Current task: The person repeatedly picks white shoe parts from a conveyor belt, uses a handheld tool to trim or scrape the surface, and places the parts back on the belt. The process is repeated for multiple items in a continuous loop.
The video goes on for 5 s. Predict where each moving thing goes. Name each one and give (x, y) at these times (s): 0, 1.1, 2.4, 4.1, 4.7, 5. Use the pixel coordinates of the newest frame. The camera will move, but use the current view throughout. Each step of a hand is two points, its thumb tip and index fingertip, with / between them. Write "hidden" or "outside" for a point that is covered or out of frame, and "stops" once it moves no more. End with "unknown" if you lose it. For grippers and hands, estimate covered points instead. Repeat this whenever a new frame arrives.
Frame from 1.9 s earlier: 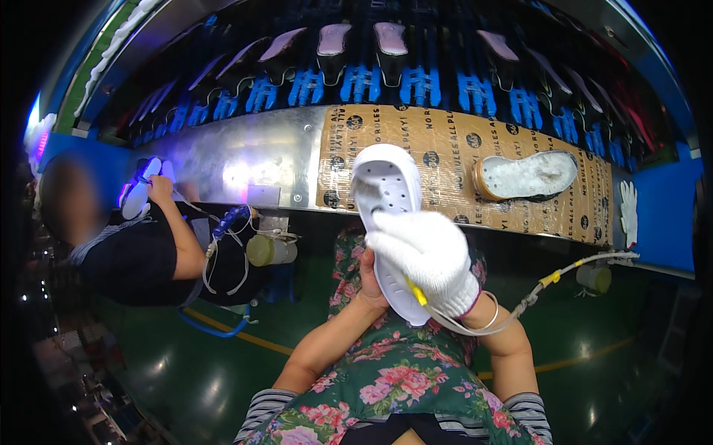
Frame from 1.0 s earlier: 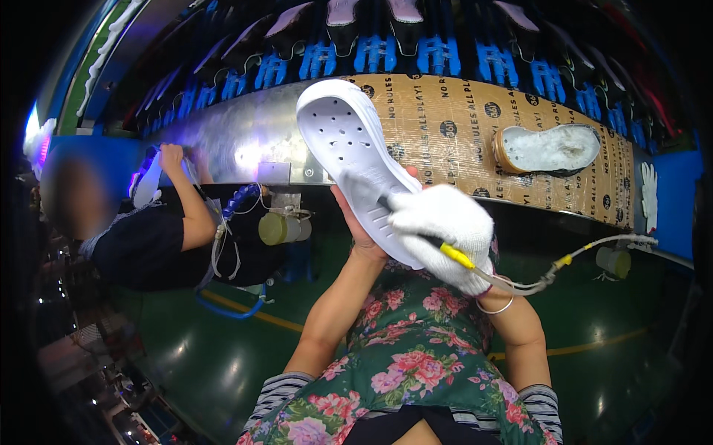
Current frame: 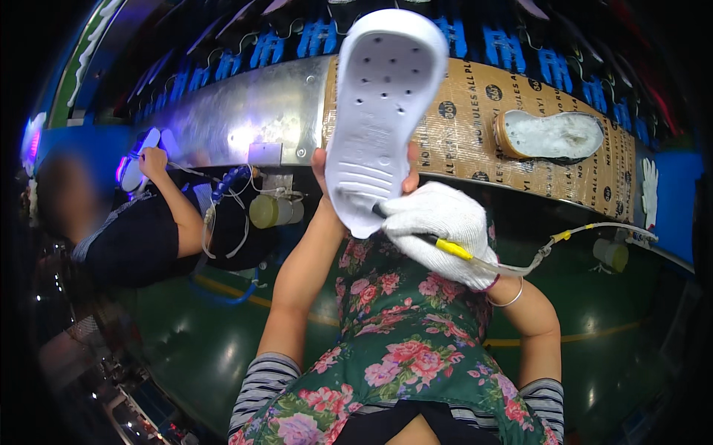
glue brush with yellow band and hose: (412, 226) (404, 269) (481, 174) (458, 183) (453, 170) (447, 166)
white shoe sole: (375, 131) (436, 137) (410, 149) hidden hidden hidden
left hand: (297, 155)/(401, 126) (316, 137)/(431, 127) (360, 143)/(422, 139) unknown
right hand: (396, 235)/(392, 223) (394, 280)/(384, 272) (460, 152)/(460, 143) (443, 178)/(443, 169) (438, 171)/(439, 161) (434, 170)/(436, 157)

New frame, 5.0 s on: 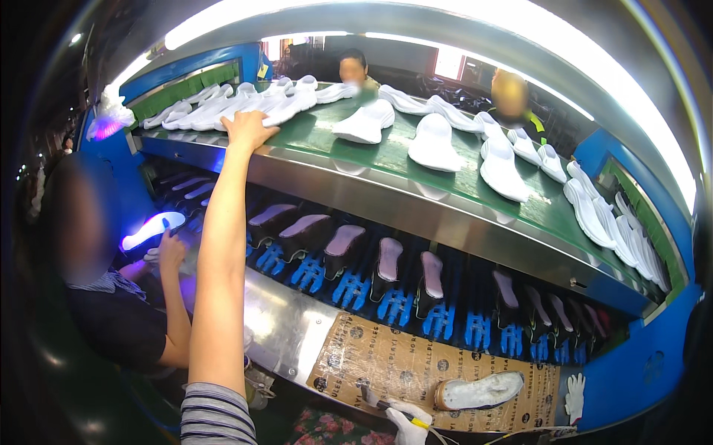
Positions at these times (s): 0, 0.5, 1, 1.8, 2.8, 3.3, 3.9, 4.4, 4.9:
glue brush with yellow band and hose: (397, 411) (407, 413) (424, 407) (373, 428) (351, 443) (364, 434) outside outside outside
white shoe sole: (365, 122) (365, 120) (294, 370) (339, 420) (342, 415) (322, 407) (316, 389) (308, 376) (339, 389)
left hand: (277, 131)/(266, 113) (343, 137)/(338, 127) (260, 311)/(261, 298) (300, 397)/(358, 405) (304, 394)/(356, 391) (282, 384)/(337, 381) (270, 375)/(342, 388) (264, 361)/(334, 366) (299, 364)/(363, 385)
right hand: (387, 412)/(390, 403) (398, 414)/(400, 407) (423, 408)/(428, 398) (362, 432)/(364, 425) (347, 444)/(342, 436) (350, 443)/(349, 434) outside outside outside

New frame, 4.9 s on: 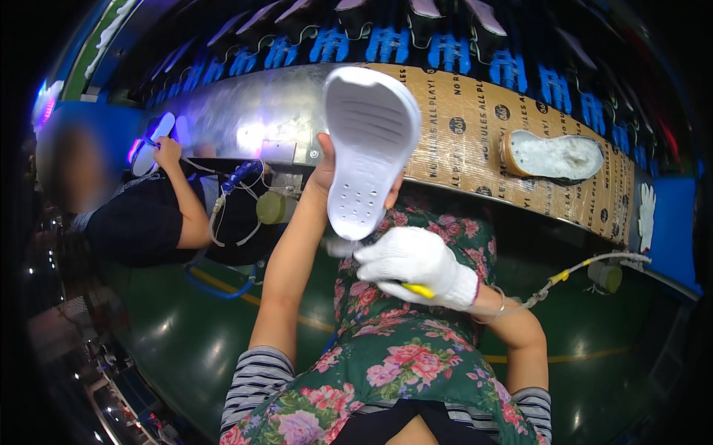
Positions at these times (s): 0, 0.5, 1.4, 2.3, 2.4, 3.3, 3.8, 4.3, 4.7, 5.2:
glue brush with yellow band and hose: (384, 270) (394, 249) (429, 191) (395, 219) (408, 210) (386, 230) (402, 240) (393, 270) (397, 263) (388, 280)
white shoe sole: (367, 154) (411, 172) (362, 187) (394, 192) (383, 192) (352, 155) (347, 153) (382, 146) (417, 151) (428, 165)
left hand: (305, 135)/(401, 143) (392, 142)/(416, 158) (309, 178)/(361, 158) (359, 204)/(405, 189) (345, 205)/(394, 183) (319, 172)/(375, 145) (301, 167)/(375, 135) (303, 162)/(405, 166) (328, 145)/(422, 152) (324, 144)/(423, 147)
right hand: (379, 283)/(365, 276) (388, 266)/(373, 261) (425, 195)/(425, 180) (392, 226)/(377, 205) (399, 222)/(387, 201) (376, 236)/(369, 223) (389, 250)/(382, 239) (387, 279)/(377, 273) (390, 273)/(374, 263) (386, 285)/(371, 277)

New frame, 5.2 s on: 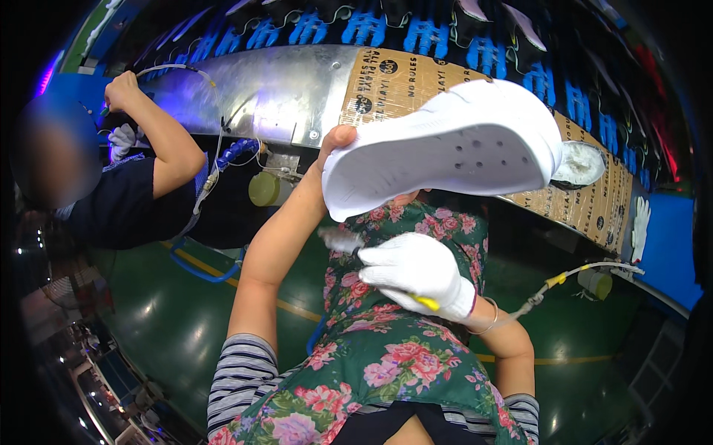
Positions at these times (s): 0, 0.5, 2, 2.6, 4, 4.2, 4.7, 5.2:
glue brush with yellow band and hose: (385, 273) (407, 225) (480, 184) (455, 172) (423, 183) (429, 186) (418, 171) (404, 192)
white shoe sole: (437, 154) (407, 117) hidden hidden hidden hidden hidden hidden
white shoe sole: hidden hidden hidden hidden (395, 222) (405, 219) (389, 188) (380, 195)
left hand: (328, 122)/(432, 135) (312, 120)/(422, 130) unknown
right hand: (382, 277)/(368, 268) (390, 245)/(388, 234) (472, 189)/(476, 176) (450, 177)/(450, 166) (423, 200)/(426, 181) (422, 202)/(429, 186) (413, 185)/(405, 163) (391, 208)/(378, 188)

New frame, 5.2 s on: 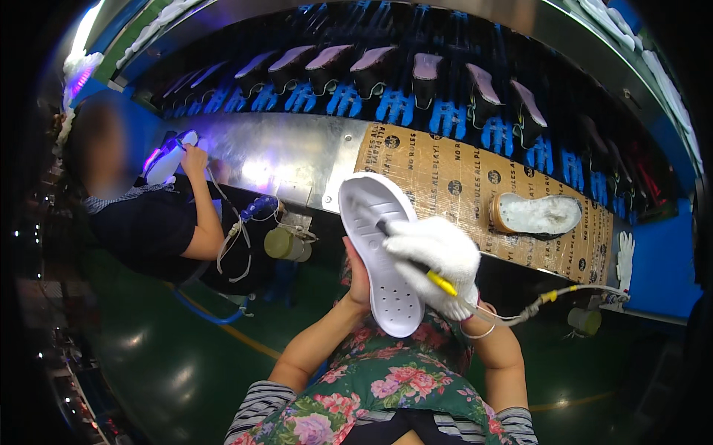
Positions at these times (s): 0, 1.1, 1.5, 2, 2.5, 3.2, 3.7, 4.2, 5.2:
glue brush with yellow band and hose: (405, 249) (396, 268) (383, 294) (385, 304) (384, 297) (440, 238) (420, 245) (422, 242) (397, 263)
white shoe sole: (384, 254) (349, 220) (342, 205) (362, 207) (404, 225) (358, 170) (382, 244) (400, 241) (366, 209)
left hand: (339, 233)/(394, 217) (295, 217)/(380, 207) (292, 205)/(363, 187) (306, 182)/(391, 193) (373, 193)/(412, 208) (338, 165)/(362, 149) (336, 244)/(395, 240) (365, 251)/(406, 232) (324, 225)/(384, 203)
right hand: (395, 262)/(387, 246) (383, 282)/(378, 271) (380, 303)/(369, 293) (378, 313)/(371, 303) (382, 311)/(368, 301) (431, 240)/(431, 229) (413, 252)/(416, 242) (413, 247)/(404, 227) (386, 272)/(385, 258)

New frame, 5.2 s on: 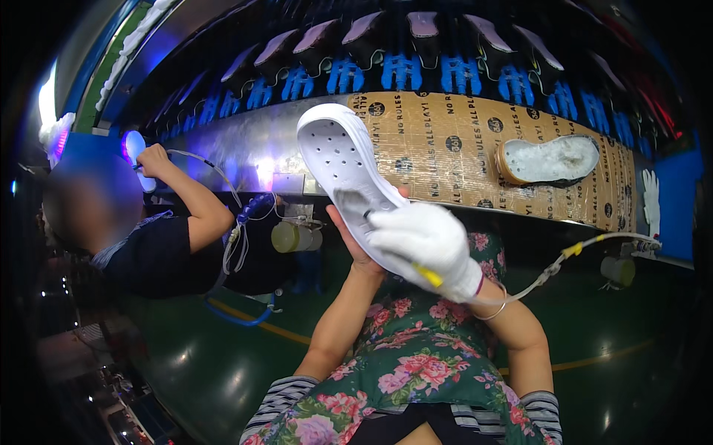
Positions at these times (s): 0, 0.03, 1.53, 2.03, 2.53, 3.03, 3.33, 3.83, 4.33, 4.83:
glue brush with yellow band and hose: (392, 239) (386, 247) (398, 295) (405, 273) (406, 267) (457, 152) (449, 211) (446, 196) (455, 209) (456, 207)
white shoe sole: (356, 187) (352, 184) (423, 179) (423, 171) (401, 155) (402, 191) (369, 160) outside outside outside
left hand: (320, 212)/(377, 176) (319, 211)/(376, 177) (333, 178)/(420, 168) (328, 175)/(420, 165) (326, 162)/(412, 154) (360, 187)/(419, 181) (319, 180)/(381, 146) outside outside outside
right hand: (384, 250)/(376, 237) (382, 258)/(372, 244) (396, 303)/(381, 296) (398, 293)/(387, 283) (397, 278)/(391, 269) (442, 167)/(438, 155) (443, 221)/(444, 211) (442, 200)/(442, 189) (444, 213)/(445, 200) (450, 211)/(450, 201)

